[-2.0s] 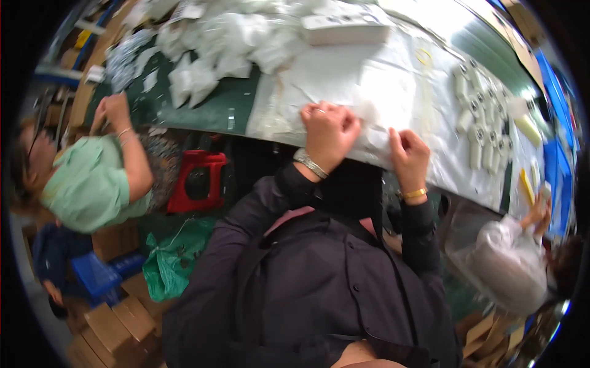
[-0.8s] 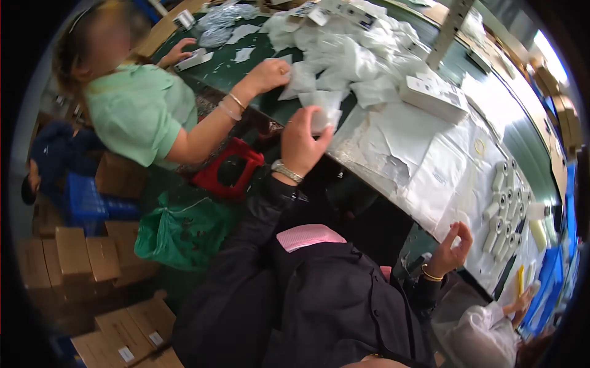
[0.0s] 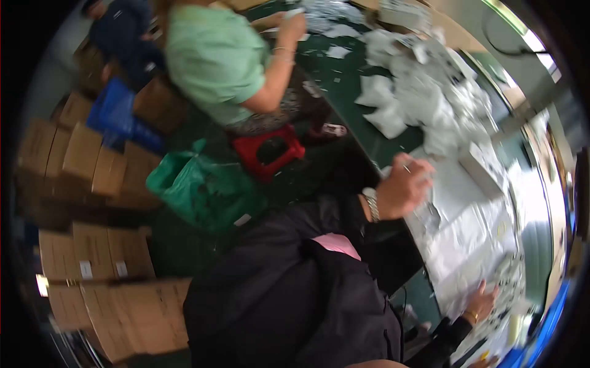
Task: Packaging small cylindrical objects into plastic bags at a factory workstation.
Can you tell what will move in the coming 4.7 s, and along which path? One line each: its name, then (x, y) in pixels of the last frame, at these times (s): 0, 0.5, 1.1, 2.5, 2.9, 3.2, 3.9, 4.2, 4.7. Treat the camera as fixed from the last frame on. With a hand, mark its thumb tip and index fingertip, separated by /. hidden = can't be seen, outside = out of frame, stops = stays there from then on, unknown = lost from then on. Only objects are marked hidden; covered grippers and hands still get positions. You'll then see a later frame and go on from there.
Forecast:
white handheld mini fan: hidden (510, 292) (440, 249) (449, 276) (437, 268) (432, 272) (437, 267) (442, 265) (441, 270)
left hand: (422, 195)/(428, 183) (441, 226)/(443, 217) (444, 240)/(445, 254) (438, 249)/(442, 246) (437, 247)/(436, 242) (439, 246)/(439, 242) (440, 256)/(454, 245) (442, 239)/(458, 223) (456, 240)/(458, 237)
right hand: (486, 282)/(498, 284) (493, 290)/(504, 290) (451, 264)/(465, 250) (433, 284)/(454, 282) (421, 278)/(445, 277) (415, 283)/(441, 279) (422, 274)/(449, 264) (427, 273)/(449, 266) (427, 278)/(449, 270)

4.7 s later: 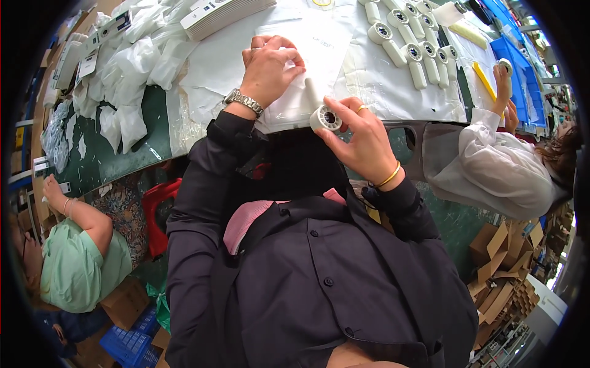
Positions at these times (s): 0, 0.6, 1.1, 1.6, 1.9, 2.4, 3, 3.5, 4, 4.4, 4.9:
white handheld mini fan: (321, 109) (322, 108) (319, 114) (297, 106) (294, 91) (297, 71) (298, 79) (292, 81) (274, 79) (277, 91) (285, 89)
frosted plastic bag: (307, 74) (302, 80) (298, 79) (294, 77) (289, 86) (296, 81) (298, 92) (288, 87) (280, 89) (277, 105) (283, 101)
left hand: (300, 69)/(299, 65) (307, 75)/(301, 75) (291, 108)/(282, 95) (286, 118)/(303, 122) (288, 124)/(306, 133) (281, 129)/(282, 131) (284, 129)/(285, 141) (290, 129)/(292, 139) (286, 122)/(286, 130) (251, 139)/(256, 144) (261, 130)/(270, 117)
right hand: (322, 132)/(327, 99) (317, 131)/(329, 82) (316, 129)/(321, 92) (304, 122)/(305, 91) (305, 96)/(312, 67) (323, 124)/(329, 101) (306, 138)/(307, 133) (295, 140)/(300, 135) (312, 134)/(314, 133) (393, 104)/(393, 100) (313, 132)/(303, 118)

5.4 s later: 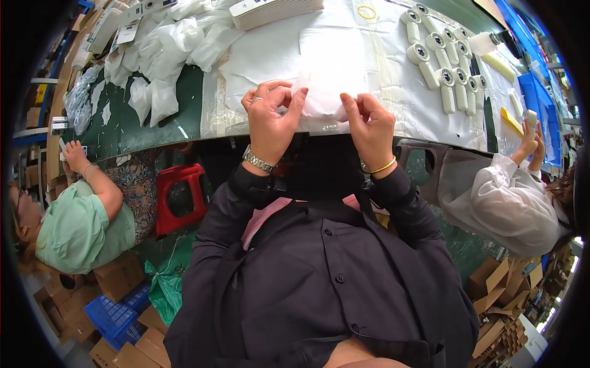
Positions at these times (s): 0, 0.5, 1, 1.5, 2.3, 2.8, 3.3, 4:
white handheld mini fan: (323, 95) (322, 93) (328, 90) (183, 100) (175, 99) stops
frosted plastic bag: (323, 92) (322, 91) (328, 90) (183, 97) (175, 98) stops
white handheld mini fan: (422, 63) (422, 63) (422, 63) (422, 63) (408, 65) (395, 89) (347, 113) (348, 118)
left hand: (306, 96)/(300, 102) (306, 91)/(296, 97) (336, 108)/(316, 81) (195, 104)/(177, 99) (302, 116)/(302, 99) (318, 115)/(314, 106) (324, 113)/(321, 106) (321, 105)/(317, 104)
right hand: (343, 100)/(347, 106) (343, 95)/(350, 106) (354, 92)/(357, 92) (375, 89)/(378, 85) (416, 75)/(418, 61) (393, 101)/(395, 86) (344, 134)/(362, 109) (348, 139)/(366, 117)

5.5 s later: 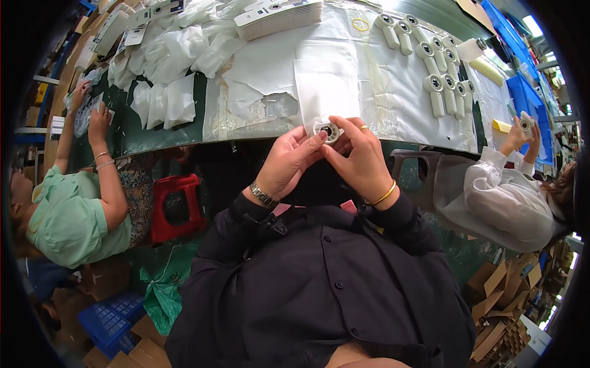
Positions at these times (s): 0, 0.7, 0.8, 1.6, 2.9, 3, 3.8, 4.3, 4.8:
white handheld mini fan: (325, 129) (321, 101) (318, 97) (322, 93) (318, 98) (318, 97) (312, 108) stops
frosted plastic bag: (321, 101) (316, 102) (312, 99) (325, 106) (317, 108) (318, 109) (312, 108) stops
left hand: (316, 130)/(322, 126) (308, 140)/(316, 144) (309, 141)/(315, 146) (300, 146)/(301, 155) (297, 138)/(298, 146) (293, 142)/(293, 149) (300, 136)/(303, 125) (297, 104)/(289, 109) (294, 103)/(290, 112)
right hand: (323, 145)/(332, 117) (327, 113)/(327, 86) (328, 109)/(327, 82) (359, 149)/(361, 143) (348, 149)/(350, 149) (382, 140)/(381, 140) (328, 140)/(328, 133) (330, 108)/(342, 124) (335, 99)/(346, 111)

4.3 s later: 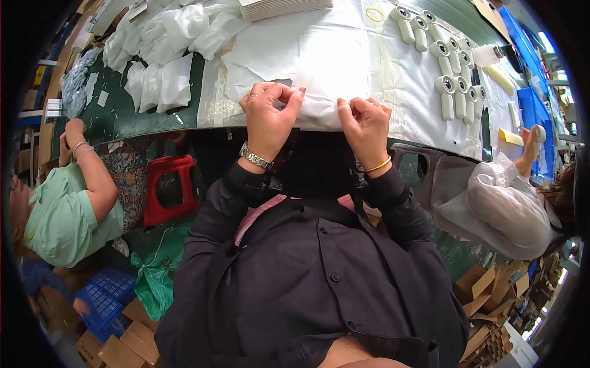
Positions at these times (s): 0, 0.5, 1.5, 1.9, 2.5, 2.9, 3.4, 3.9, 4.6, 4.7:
white handheld mini fan: (319, 98) (315, 97) (242, 67) (134, 96) stops
frosted plastic bag: (319, 95) (315, 97) (245, 63) (134, 95) stops
white handheld mini fan: (403, 23) (403, 23) (403, 23) (403, 23) (403, 23) (402, 28) (314, 128) (309, 115) (414, 128) (405, 126)
left hand: (301, 92)/(292, 97) (298, 91)/(293, 100) (250, 75)/(231, 65) (141, 97)/(130, 101) (269, 108)/(263, 87) (321, 104)/(317, 89) (321, 95)/(347, 102) (335, 101)/(335, 75) (302, 97)/(308, 87) (290, 100)/(295, 91)
right hand: (336, 100)/(347, 117) (342, 89)/(352, 104) (355, 90)/(360, 85) (363, 91)/(368, 87) (402, 39)/(411, 27) (413, 34)/(414, 32) (375, 94)/(364, 75) (338, 118)/(340, 92) (374, 133)/(393, 109) (357, 139)/(376, 110)

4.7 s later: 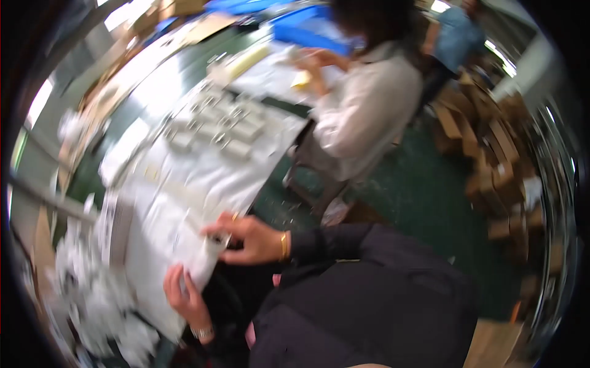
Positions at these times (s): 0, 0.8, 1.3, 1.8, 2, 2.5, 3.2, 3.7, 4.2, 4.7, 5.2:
white handheld mini fan: (212, 234) (194, 260) (198, 268) (202, 279) (196, 274) (191, 278) (180, 259) (173, 274) (171, 263) stops
frosted plastic bag: (177, 235) (173, 244) (176, 240) (177, 242) (178, 252) (179, 243) (173, 229) (184, 243) (186, 253) (181, 255) (181, 254)
left hand: (184, 275)/(180, 268) (199, 257)/(194, 257) (188, 249)/(186, 252) (188, 251)/(185, 254) (193, 250)/(186, 250) (209, 247)/(209, 238) (203, 243)/(219, 240) (201, 264)/(207, 265) (204, 279)/(215, 280) (201, 275)/(214, 281) (203, 271)/(217, 278)
right hand: (224, 255)/(207, 232) (227, 261)/(204, 243) (231, 267)/(206, 256) (234, 275)/(206, 263) (222, 268)/(195, 249) (218, 245)/(196, 232) (191, 228)/(180, 206) (213, 230)/(200, 214) (226, 243)/(220, 240) (215, 276)/(212, 273) (214, 279)/(210, 275)

